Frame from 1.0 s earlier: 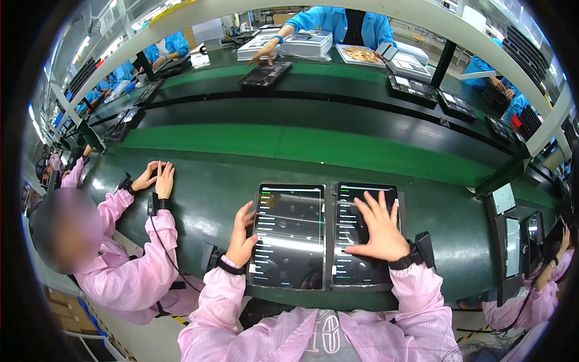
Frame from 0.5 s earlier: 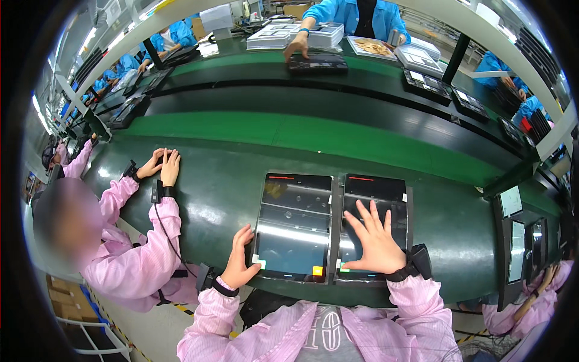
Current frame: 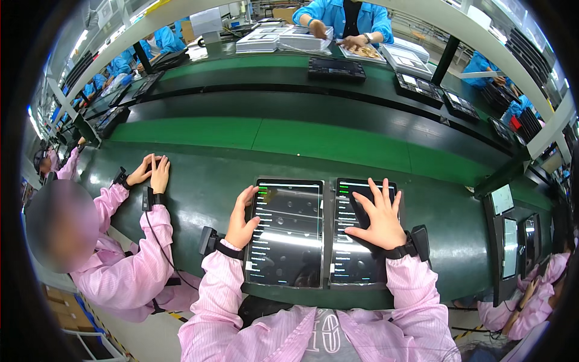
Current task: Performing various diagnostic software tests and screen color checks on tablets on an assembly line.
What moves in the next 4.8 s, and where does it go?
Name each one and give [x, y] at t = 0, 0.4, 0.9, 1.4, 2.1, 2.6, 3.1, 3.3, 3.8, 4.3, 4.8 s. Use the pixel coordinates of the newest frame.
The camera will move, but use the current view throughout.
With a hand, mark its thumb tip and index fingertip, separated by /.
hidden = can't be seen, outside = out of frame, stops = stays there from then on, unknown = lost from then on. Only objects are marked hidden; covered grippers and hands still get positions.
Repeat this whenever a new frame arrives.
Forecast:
left hand: [257, 220]/[249, 186] [254, 221]/[249, 189] [250, 235]/[240, 200] [250, 268]/[240, 227] [247, 224]/[240, 194] [246, 223]/[241, 195] [250, 200]/[244, 177] [248, 192]/[244, 171] [288, 203]/[290, 169] [268, 210]/[271, 179] [244, 257]/[232, 227]
right hand: [349, 233]/[358, 196] [350, 231]/[359, 194] [347, 250]/[355, 201] [348, 251]/[357, 202] [349, 244]/[352, 209] [377, 212]/[390, 184] [374, 203]/[384, 180] [373, 204]/[382, 181] [368, 213]/[375, 190] [369, 211]/[379, 184] [370, 211]/[384, 181]

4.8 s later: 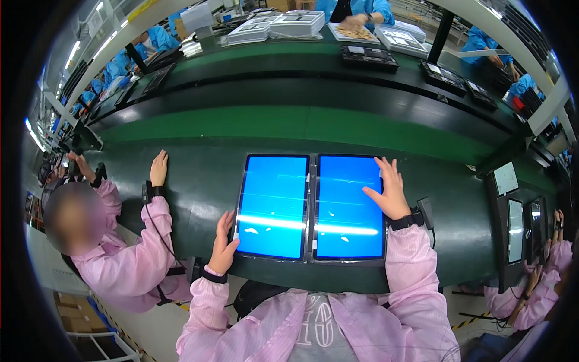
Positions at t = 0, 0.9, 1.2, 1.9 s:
left hand: [238, 241]/[226, 212] [236, 245]/[230, 213] [237, 248]/[230, 213] [244, 173]/[239, 153]
right hand: [363, 191]/[377, 159] [323, 247]/[320, 201] [325, 244]/[327, 197] unknown

